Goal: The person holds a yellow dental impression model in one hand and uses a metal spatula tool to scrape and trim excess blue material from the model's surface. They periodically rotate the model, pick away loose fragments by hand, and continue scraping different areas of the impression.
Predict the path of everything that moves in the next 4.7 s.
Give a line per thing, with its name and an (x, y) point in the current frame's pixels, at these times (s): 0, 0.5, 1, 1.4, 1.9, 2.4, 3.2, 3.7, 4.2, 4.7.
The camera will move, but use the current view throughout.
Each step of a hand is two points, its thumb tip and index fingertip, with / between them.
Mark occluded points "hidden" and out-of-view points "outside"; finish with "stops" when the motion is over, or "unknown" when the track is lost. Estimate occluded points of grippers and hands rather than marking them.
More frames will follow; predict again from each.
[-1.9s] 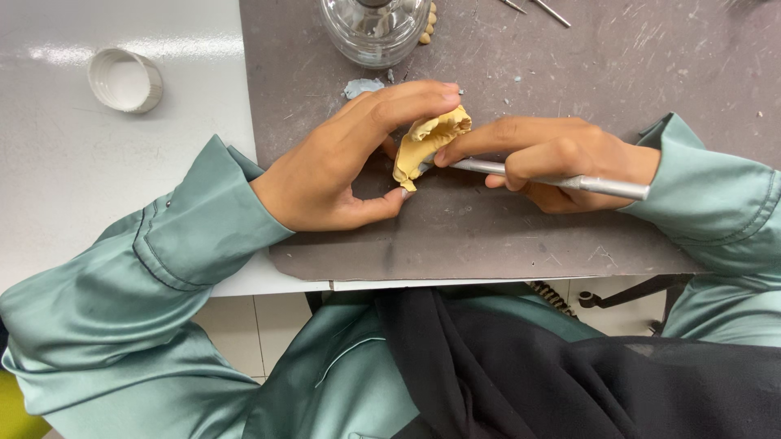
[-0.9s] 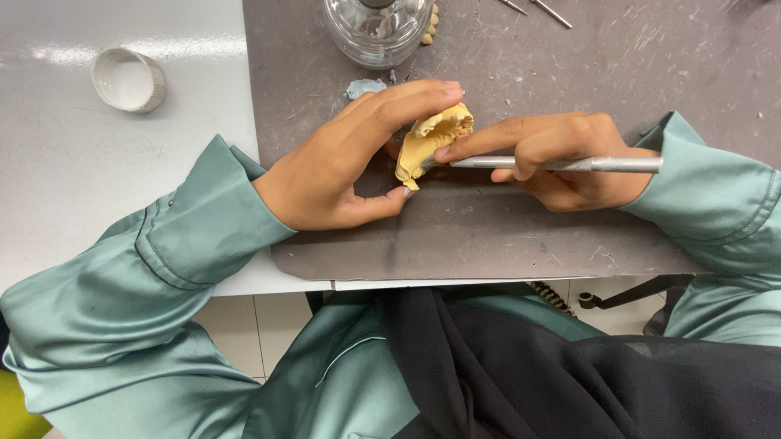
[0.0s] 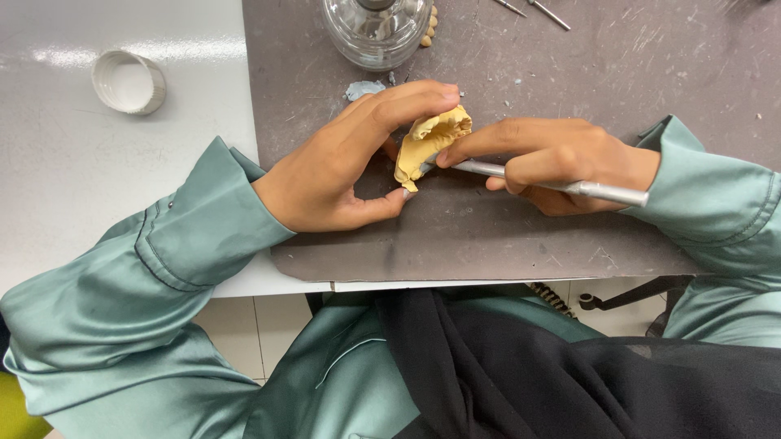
yellow dental model: (428, 143) (428, 140) (428, 142) (428, 141) (430, 141) (427, 143) (410, 148) (414, 158) (402, 145) (405, 157)
silver-handled craft knife: (539, 179) (547, 178) (542, 181) (537, 187) (541, 184) (568, 199) (618, 125) (607, 159) (539, 232) (537, 221)
left hand: (405, 194)/(438, 105) (403, 193)/(436, 101) (403, 194)/(437, 101) (404, 192)/(435, 99) (409, 194)/(434, 100) (423, 195)/(417, 109) (417, 199)/(429, 103) (422, 213)/(414, 113) (430, 193)/(403, 109) (394, 162)/(384, 135)
right hand: (504, 187)/(523, 186) (503, 187)/(529, 180) (497, 187)/(515, 177) (501, 194)/(497, 177) (502, 192)/(509, 175) (514, 173)/(507, 153) (516, 117)/(559, 92) (510, 162)/(516, 142) (479, 223)/(487, 209) (474, 207)/(480, 193)

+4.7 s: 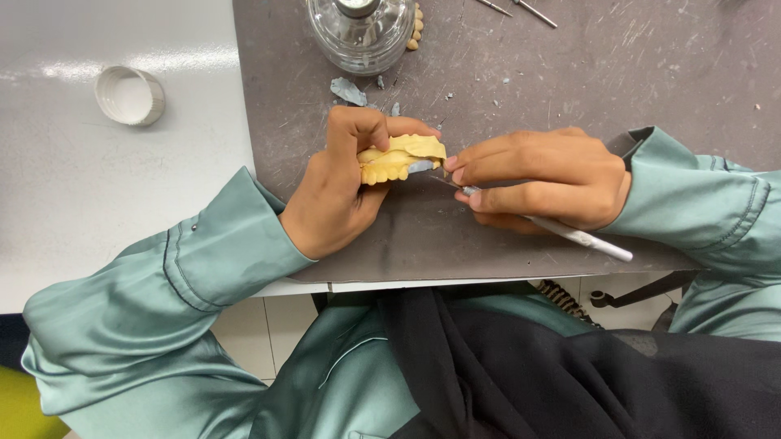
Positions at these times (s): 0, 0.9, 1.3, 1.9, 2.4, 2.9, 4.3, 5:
right hand: (470, 206)/(473, 192) (467, 199)/(482, 201) (460, 194)/(478, 199) (460, 197)/(476, 199) (459, 190)/(482, 199) (460, 185)/(487, 198) (462, 194)/(482, 191) (468, 210)/(490, 203)

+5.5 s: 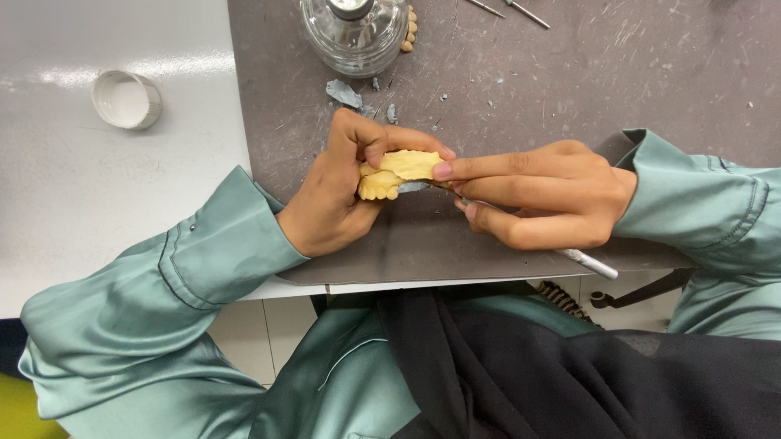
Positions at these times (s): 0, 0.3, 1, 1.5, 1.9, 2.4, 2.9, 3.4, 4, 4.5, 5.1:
yellow dental model: (400, 172) (401, 169) (401, 170) (401, 170) (403, 171) (403, 170) (403, 170) (400, 149) (408, 166) (408, 169) (412, 155)
silver-handled craft knife: (522, 228) (520, 226) (523, 226) (527, 228) (528, 227) (528, 226) (529, 228) (640, 131) (481, 131) stops
left hand: (394, 170)/(374, 155) (392, 169)/(378, 152) (391, 171)/(381, 151) (386, 172)/(380, 150) (388, 174)/(381, 152) (385, 175)/(381, 151) (386, 175)/(384, 151) (384, 174)/(380, 129) (424, 218)/(408, 117) (421, 222)/(420, 127) (416, 191)/(437, 97)
right hand: (464, 206)/(491, 204) (466, 194)/(493, 202) (466, 205)/(488, 199) (466, 199)/(497, 200) (467, 203)/(491, 202) (467, 207)/(489, 201) (467, 206)/(493, 202) (580, 134)/(551, 108) (519, 9)/(527, 0) unknown

